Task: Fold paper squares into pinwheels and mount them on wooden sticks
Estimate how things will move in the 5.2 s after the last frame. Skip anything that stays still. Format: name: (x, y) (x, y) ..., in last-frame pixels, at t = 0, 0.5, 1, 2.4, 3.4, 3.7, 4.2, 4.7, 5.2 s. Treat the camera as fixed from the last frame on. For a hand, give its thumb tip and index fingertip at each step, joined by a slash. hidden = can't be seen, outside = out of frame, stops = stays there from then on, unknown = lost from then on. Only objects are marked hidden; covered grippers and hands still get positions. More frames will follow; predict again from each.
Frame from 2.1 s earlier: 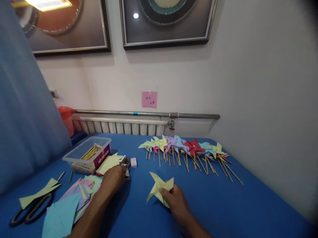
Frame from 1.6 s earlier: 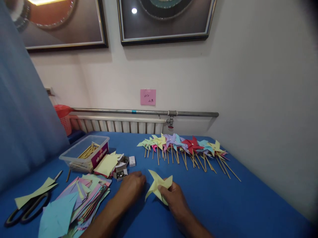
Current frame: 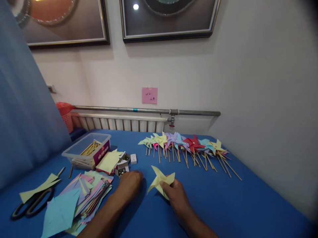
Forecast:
left hand: (137, 179)/(139, 182) (144, 182)/(146, 188) (156, 182)/(159, 184) (158, 181)/(157, 185) (155, 182)/(155, 185) stops

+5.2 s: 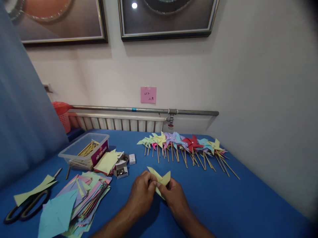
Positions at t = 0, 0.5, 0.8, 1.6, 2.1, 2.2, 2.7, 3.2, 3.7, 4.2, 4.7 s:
left hand: (153, 182)/(155, 185) (154, 180)/(152, 179) (161, 181)/(156, 181) (159, 183)/(154, 183) (162, 182)/(154, 183) (162, 182)/(154, 183) (161, 182)/(155, 183) (162, 183)/(156, 183) stops

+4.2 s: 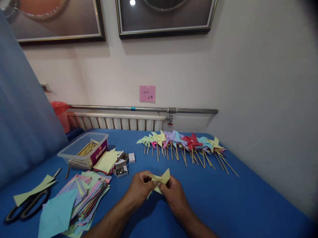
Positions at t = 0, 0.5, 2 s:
left hand: (162, 182)/(157, 182) (162, 182)/(157, 183) (159, 175)/(155, 180)

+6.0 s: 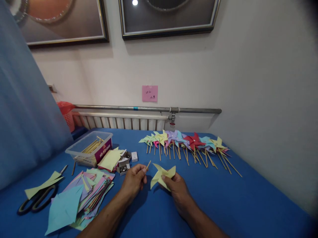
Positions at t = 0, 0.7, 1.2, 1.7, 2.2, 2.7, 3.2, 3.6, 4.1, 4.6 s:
yellow paper pinwheel: hidden (162, 176) (162, 175) (162, 175) (162, 175) (163, 174) (160, 177) (159, 180) (158, 190) (159, 192)
wooden stick: (148, 167) hidden hidden hidden hidden hidden hidden (154, 175) (154, 182) (155, 185)
left hand: (149, 167)/(148, 171) (152, 182)/(153, 186) (153, 184)/(154, 188) (151, 181)/(153, 186) (151, 182)/(153, 186) (151, 179)/(152, 185) (152, 179)/(152, 181) (150, 180)/(150, 180) (149, 183)/(150, 186) (151, 183)/(150, 189)

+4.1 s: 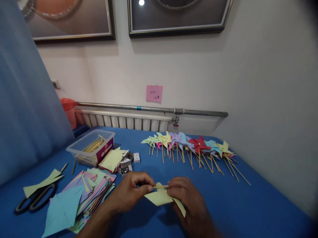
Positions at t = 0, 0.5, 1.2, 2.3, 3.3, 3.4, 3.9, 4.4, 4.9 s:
yellow paper pinwheel: (164, 197) (164, 199) (164, 195) (163, 195) (166, 185) (168, 181) (171, 179) (170, 178) (157, 161)
wooden stick: (158, 187) (160, 190) (160, 187) (160, 188) (152, 183) (155, 182) (157, 186) (157, 188) (153, 180)
metal thumbtack: hidden hidden hidden hidden hidden hidden (171, 178) (170, 178) (157, 161)
left hand: (153, 188)/(154, 191) (155, 188)/(154, 194) (156, 186)/(153, 192) (155, 187)/(155, 193) (151, 185)/(153, 189) (151, 183)/(151, 187) (152, 189)/(150, 193) (154, 193)/(152, 197) (156, 183)/(151, 187)
right hand: (169, 195)/(167, 196) (171, 198)/(166, 199) (171, 193)/(168, 195) (172, 194)/(167, 196) (169, 183)/(170, 189) (168, 178)/(171, 185) (170, 175)/(168, 172) (174, 170)/(173, 173) (166, 177)/(167, 186)

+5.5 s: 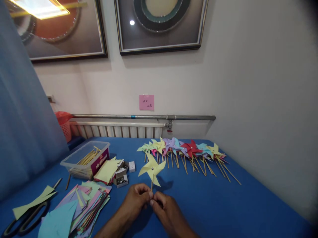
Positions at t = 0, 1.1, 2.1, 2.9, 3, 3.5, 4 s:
yellow paper pinwheel: (152, 169) (152, 170) (153, 170) (150, 169) (149, 169) (170, 149) (184, 143)
wooden stick: (152, 188) (152, 189) (152, 189) (151, 188) (150, 188) (172, 166) (184, 156)
metal thumbtack: (152, 169) (152, 170) (153, 170) (150, 169) (149, 169) (170, 149) (184, 143)
right hand: (149, 200)/(152, 210) (151, 200)/(154, 208) (151, 200)/(154, 208) (152, 202)/(153, 208) (152, 202)/(153, 207) (173, 172)/(172, 178) (184, 160)/(185, 163)

